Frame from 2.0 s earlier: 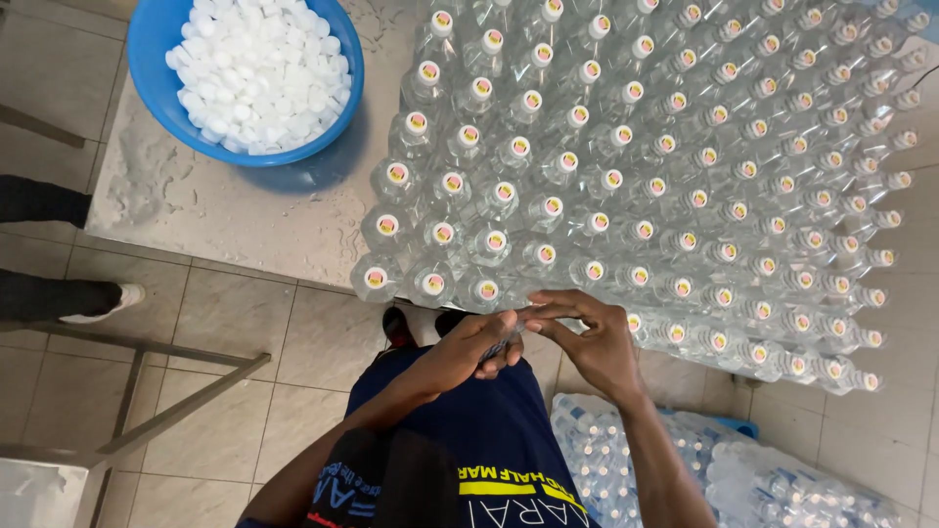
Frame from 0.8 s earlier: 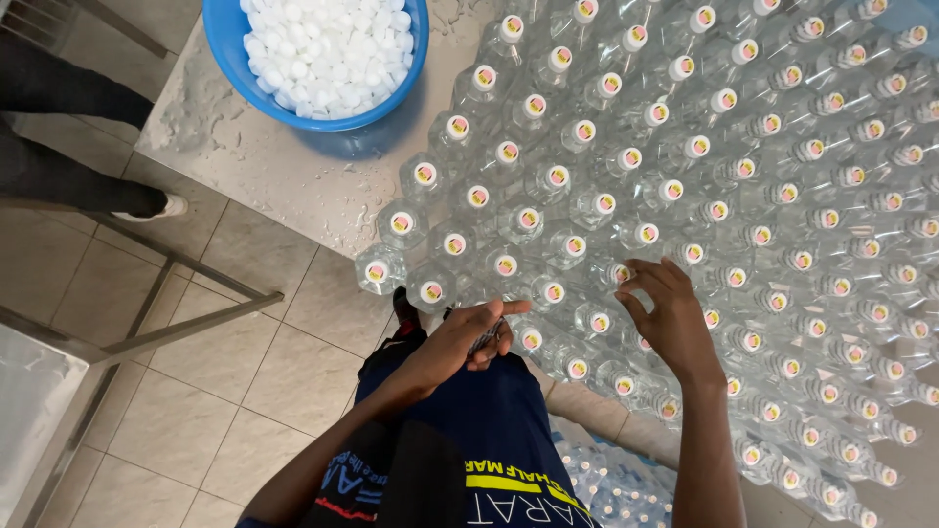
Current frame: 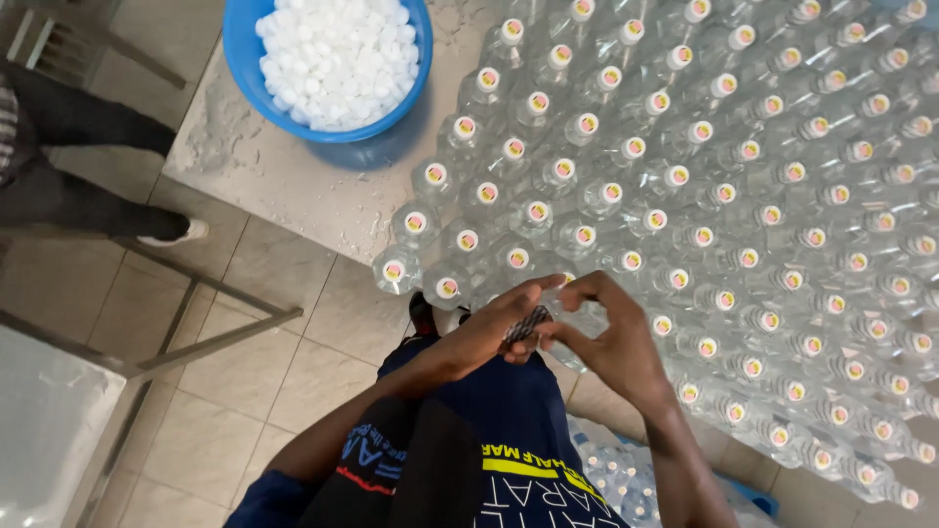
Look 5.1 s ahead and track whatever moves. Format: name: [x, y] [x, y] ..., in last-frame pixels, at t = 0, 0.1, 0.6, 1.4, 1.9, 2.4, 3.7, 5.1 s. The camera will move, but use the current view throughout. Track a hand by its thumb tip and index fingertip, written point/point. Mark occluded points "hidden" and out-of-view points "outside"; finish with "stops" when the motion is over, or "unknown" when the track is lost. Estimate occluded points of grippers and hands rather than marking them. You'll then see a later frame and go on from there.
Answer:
stack of patterned plastic cap seals: [525, 326] [526, 336] [515, 315] [474, 287] [500, 289] [528, 330] [528, 299] [529, 321]
clear plastic cap seal: hidden hidden [606, 260] [661, 223] [661, 222] hidden hidden hidden
left hand: [533, 291]/[560, 280] [538, 296]/[570, 285] [520, 283]/[543, 273] [466, 262]/[494, 248] [483, 262]/[522, 250] [532, 294]/[564, 317] [526, 270]/[555, 275] [535, 296]/[571, 310]
right hand: [542, 329]/[565, 298] [529, 333]/[552, 299] [605, 265]/[611, 252] [657, 236]/[662, 220] [648, 240]/[665, 216] [535, 314]/[537, 284] [689, 190]/[694, 183] [548, 299]/[554, 258]

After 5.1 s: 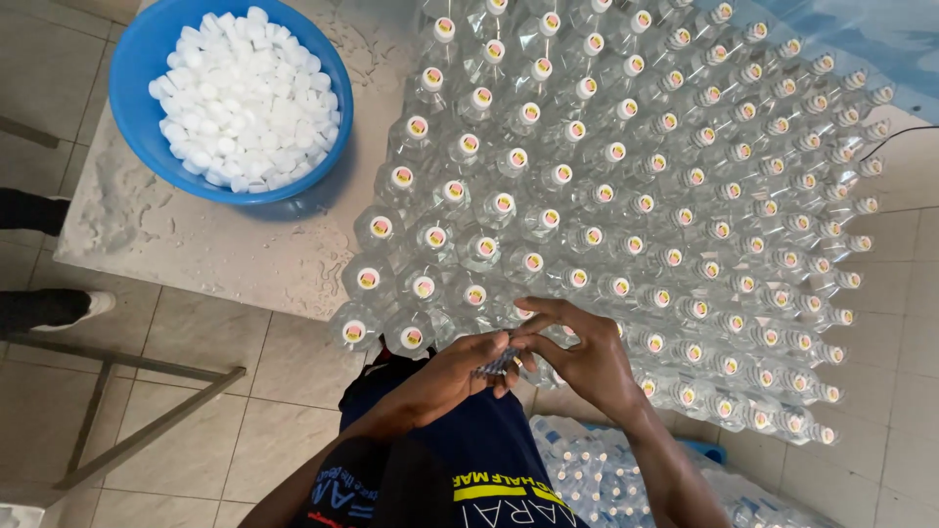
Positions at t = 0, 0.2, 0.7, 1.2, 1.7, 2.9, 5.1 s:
stack of patterned plastic cap seals: [500, 361] [511, 346] [494, 320] [499, 316] [503, 317] [536, 313] hidden
clear plastic cap seal: hidden hidden [628, 138] [617, 155] [604, 156] hidden hidden
left hand: [502, 337]/[536, 341] [509, 328]/[541, 328] [491, 299]/[521, 293] [498, 292]/[525, 289] [502, 296]/[529, 292] [538, 294]/[561, 300] unknown
right hand: [517, 339]/[516, 300] [543, 323]/[537, 284] [639, 133]/[638, 108] [628, 162]/[619, 152] [612, 157]/[623, 162] [549, 293]/[540, 274] unknown

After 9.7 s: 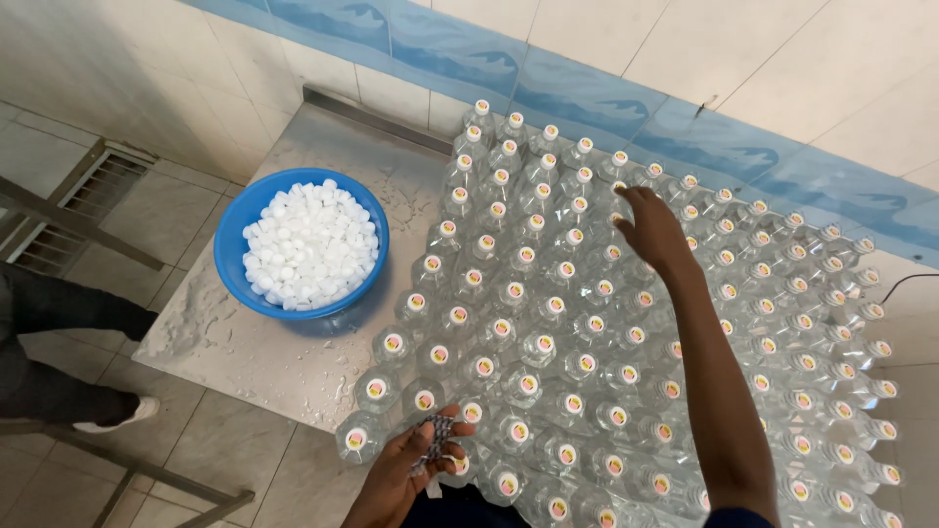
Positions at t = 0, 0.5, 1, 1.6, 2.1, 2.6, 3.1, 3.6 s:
stack of patterned plastic cap seals: [433, 440] [481, 445] [487, 464] [426, 430] [404, 437] [410, 431] [467, 409] [513, 415]
left hand: [425, 423]/[452, 410] [486, 430]/[514, 437] [484, 450]/[506, 466] [418, 417]/[441, 405] [397, 419]/[417, 408] [403, 415]/[421, 406] [466, 389]/[479, 384] [517, 392]/[539, 403]
right hand: [616, 221]/[616, 189] [492, 437]/[486, 416] [503, 452]/[507, 427] [619, 192]/[617, 183] [622, 185]/[618, 180] [613, 199]/[624, 173] [571, 243]/[567, 230] [525, 391]/[520, 360]

